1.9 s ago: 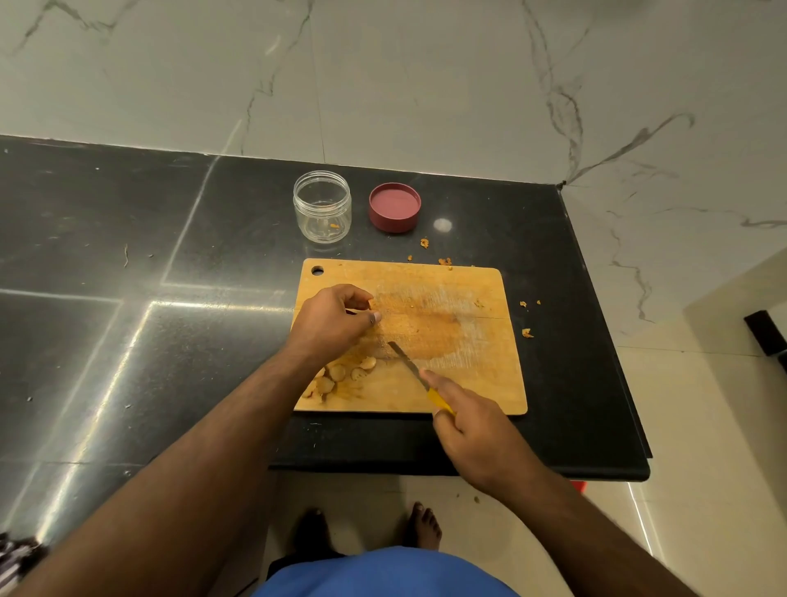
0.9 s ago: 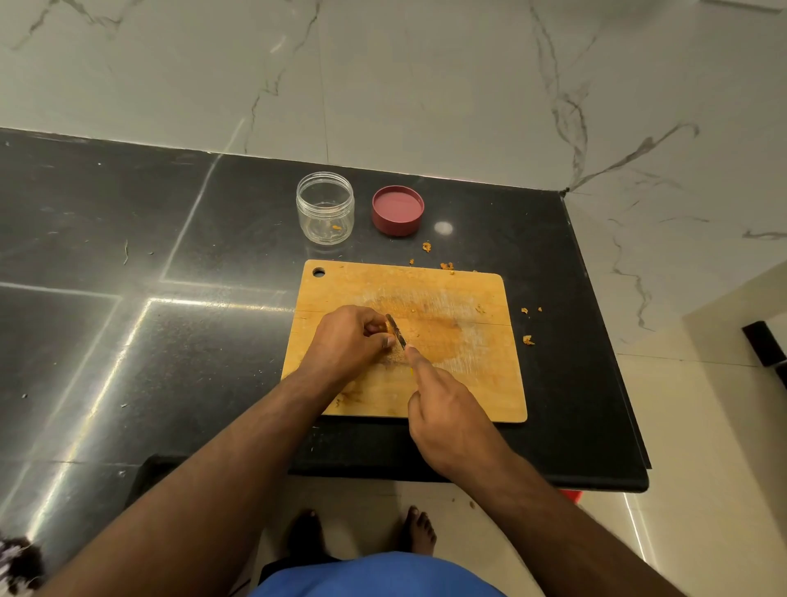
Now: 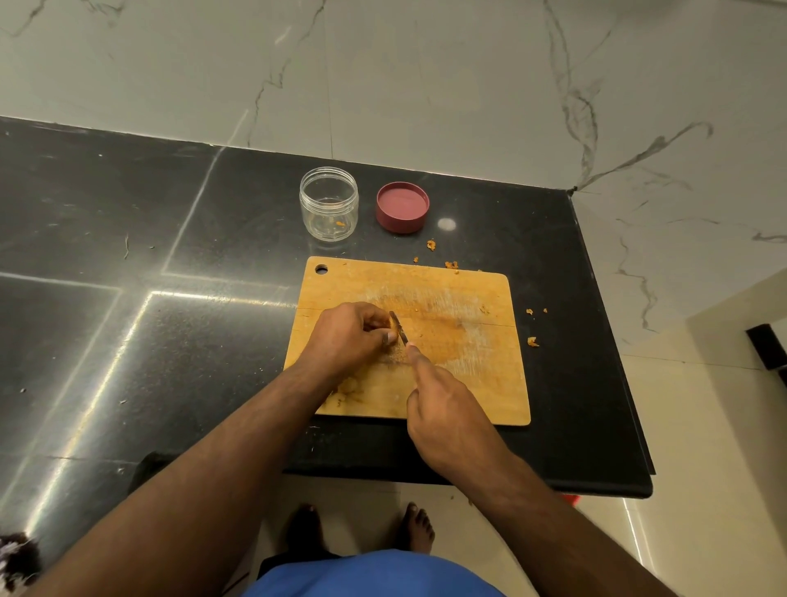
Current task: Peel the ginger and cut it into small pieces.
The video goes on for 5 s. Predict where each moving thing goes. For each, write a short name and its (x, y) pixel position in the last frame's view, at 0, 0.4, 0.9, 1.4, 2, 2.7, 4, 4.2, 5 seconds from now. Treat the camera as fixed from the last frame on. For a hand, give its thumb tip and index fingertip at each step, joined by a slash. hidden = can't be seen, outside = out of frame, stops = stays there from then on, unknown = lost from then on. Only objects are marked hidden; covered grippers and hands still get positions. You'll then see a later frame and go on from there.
yellow-handled knife: (408, 347) (404, 345) (401, 343) (399, 342) (401, 348) (400, 351) (397, 389) (399, 391) (438, 375)
small ginger piece: (392, 324) (392, 326) (391, 325) (391, 325) (391, 327) (392, 327) (349, 297) (348, 299) (392, 330)
left hand: (392, 330)/(390, 319) (392, 331)/(389, 322) (390, 331)/(392, 323) (389, 329)/(391, 321) (389, 330)/(391, 320) (389, 330)/(390, 320) (339, 304)/(353, 284) (342, 308)/(353, 286) (401, 342)/(398, 318)
right hand: (411, 379)/(407, 332) (408, 375)/(403, 327) (406, 375)/(398, 327) (405, 370)/(397, 325) (404, 379)/(397, 332) (401, 390)/(399, 340) (413, 415)/(397, 366) (406, 418)/(390, 369) (444, 402)/(435, 355)

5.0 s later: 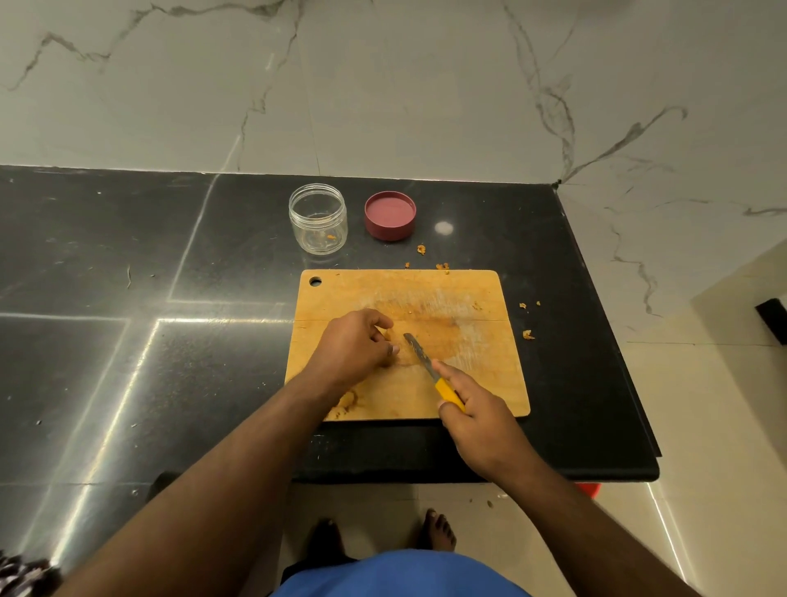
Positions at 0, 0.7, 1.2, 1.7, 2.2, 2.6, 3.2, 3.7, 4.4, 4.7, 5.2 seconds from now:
yellow-handled knife: (434, 374) (425, 363) (417, 365) (412, 366) (406, 358) (407, 361) (412, 371) (433, 354) (423, 327) (421, 324) (420, 332)
small ginger piece: (387, 335) (396, 337) (395, 336) (395, 338) (394, 337) (394, 336) (390, 331) (388, 323) (396, 302) (395, 303) (393, 312)
left hand: (397, 345)/(393, 323) (398, 344)/(397, 324) (397, 342)/(392, 328) (397, 340)/(392, 328) (395, 341)/(394, 337) (392, 345)/(393, 338) (392, 340)/(389, 323) (382, 324)/(386, 322) (390, 302)/(399, 302) (392, 304)/(402, 303) (389, 317)/(397, 316)
right hand: (442, 400)/(430, 355) (432, 388)/(423, 342) (418, 389)/(414, 341) (415, 390)/(411, 342) (408, 379)/(404, 335) (408, 380)/(403, 336) (415, 390)/(408, 347) (442, 376)/(434, 334) (431, 350)/(424, 304) (425, 347)/(417, 299) (431, 352)/(415, 308)

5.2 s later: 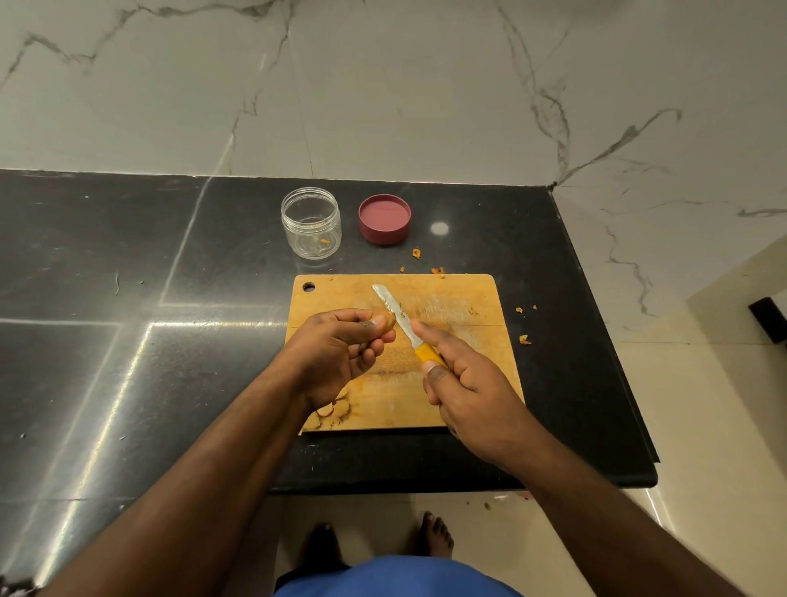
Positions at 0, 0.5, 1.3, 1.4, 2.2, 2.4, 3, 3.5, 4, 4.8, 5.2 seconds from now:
yellow-handled knife: (416, 341) (415, 343) (413, 350) (412, 347) (412, 344) (412, 347) (407, 350) (402, 352) (395, 345) (392, 345) (407, 345)
small ginger piece: (387, 320) (388, 320) (382, 330) (385, 325) (390, 319) (391, 321) (385, 319) (383, 323) (377, 316) (376, 319) (343, 322)
left hand: (384, 325)/(392, 324) (389, 325)/(398, 323) (382, 334)/(388, 336) (386, 330)/(391, 331) (381, 321)/(386, 319) (383, 323)/(387, 320) (377, 320)/(381, 317) (374, 324)/(377, 322) (368, 319)/(372, 316) (368, 322)/(367, 319) (340, 324)/(343, 315)
right hand: (426, 361)/(410, 317) (425, 361)/(409, 318) (428, 365)/(403, 325) (424, 365)/(403, 323) (418, 366)/(407, 320) (418, 369)/(408, 323) (413, 373)/(404, 327) (408, 372)/(398, 329) (398, 362)/(391, 319) (398, 360)/(389, 321) (416, 362)/(406, 324)

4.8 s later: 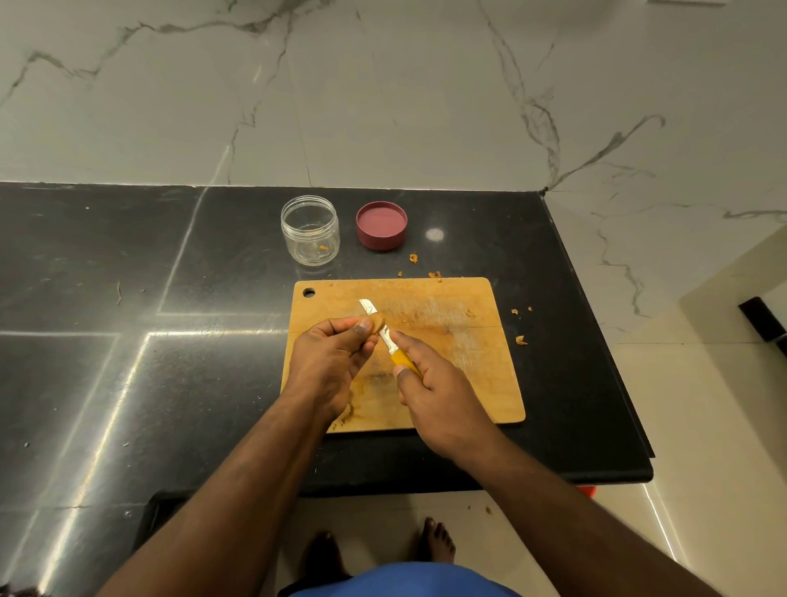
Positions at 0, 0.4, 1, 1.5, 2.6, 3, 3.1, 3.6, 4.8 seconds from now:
yellow-handled knife: (392, 347) (408, 347) (373, 379) (372, 411) (431, 388) (448, 376) (459, 367) (505, 354) (471, 343)
small ginger piece: (376, 322) (344, 326) (336, 332) (314, 357) (354, 356) hidden hidden hidden (362, 363)
left hand: (369, 325)/(368, 323) (341, 328)/(344, 319) (330, 334)/(337, 329) (310, 353)/(313, 346) (351, 351)/(354, 338) (407, 360)/(440, 332) (412, 372)/(458, 339) (418, 320)/(436, 268) (351, 317)/(354, 280)
right hand: (399, 362)/(389, 323) (416, 363)/(406, 327) (380, 399)/(368, 360) (379, 427)/(363, 390) (440, 408)/(427, 368) (457, 387)/(446, 351) (467, 381)/(458, 343) (515, 370)/(500, 342) (481, 368)/(468, 330)

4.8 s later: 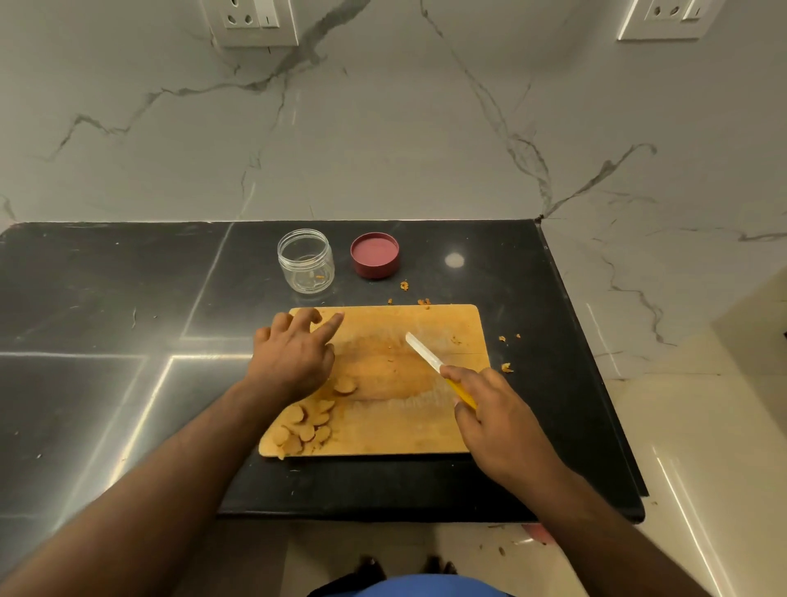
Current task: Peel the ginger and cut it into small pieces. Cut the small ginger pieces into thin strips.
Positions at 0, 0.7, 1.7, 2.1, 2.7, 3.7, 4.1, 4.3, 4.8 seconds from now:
yellow-handled knife: (443, 369) (420, 374) (418, 390) (405, 390) (415, 388) (429, 379) (418, 386) (440, 363) (423, 383)
small ginger piece: (346, 385) (346, 385) (346, 385) (349, 388) (309, 369) (351, 375) (368, 373) stops
left hand: (335, 342)/(341, 307) (296, 362)/(307, 342) (298, 357)/(313, 329) (348, 378)/(349, 361) (311, 361)/(311, 353) (349, 371)/(353, 356) (364, 365)/(367, 352) (365, 376)/(367, 351) (367, 370)/(365, 348)
right hand: (452, 394)/(440, 356) (423, 395)/(418, 364) (437, 417)/(418, 384) (425, 417)/(408, 388) (438, 415)/(416, 381) (450, 410)/(434, 380) (438, 417)/(420, 388) (454, 390)/(440, 360) (428, 408)/(423, 369)

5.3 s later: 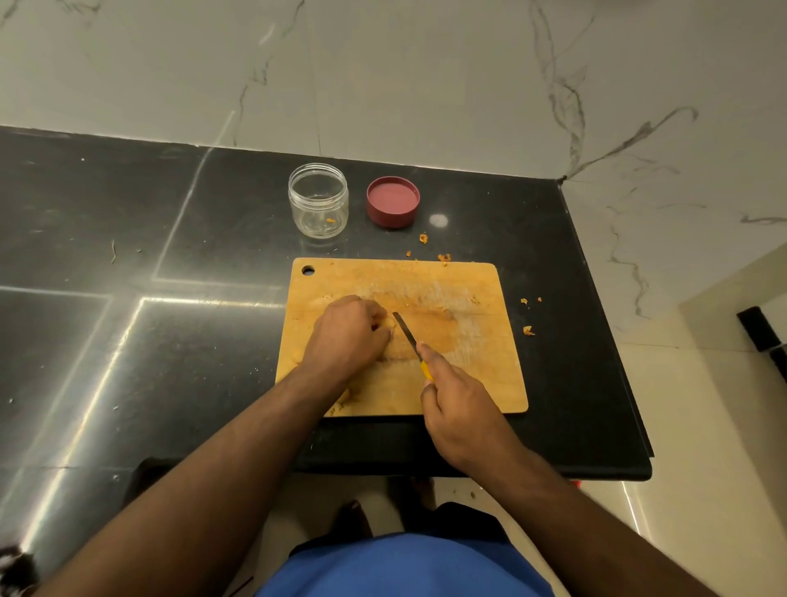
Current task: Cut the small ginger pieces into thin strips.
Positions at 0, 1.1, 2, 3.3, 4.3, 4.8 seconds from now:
yellow-handled knife: (419, 357) (489, 329) (435, 360) (443, 367) (457, 365) (454, 360)
small ginger piece: (387, 324) (400, 325) stops
left hand: (387, 323)/(383, 307) (402, 322)/(395, 306) (404, 329)/(397, 314) (401, 333)/(395, 314) (405, 330)/(410, 301) (401, 331)/(396, 311)
right hand: (426, 377)/(419, 337) (489, 359)/(478, 328) (438, 383)/(432, 338) (448, 397)/(438, 352) (468, 383)/(455, 350) (468, 382)/(458, 339)

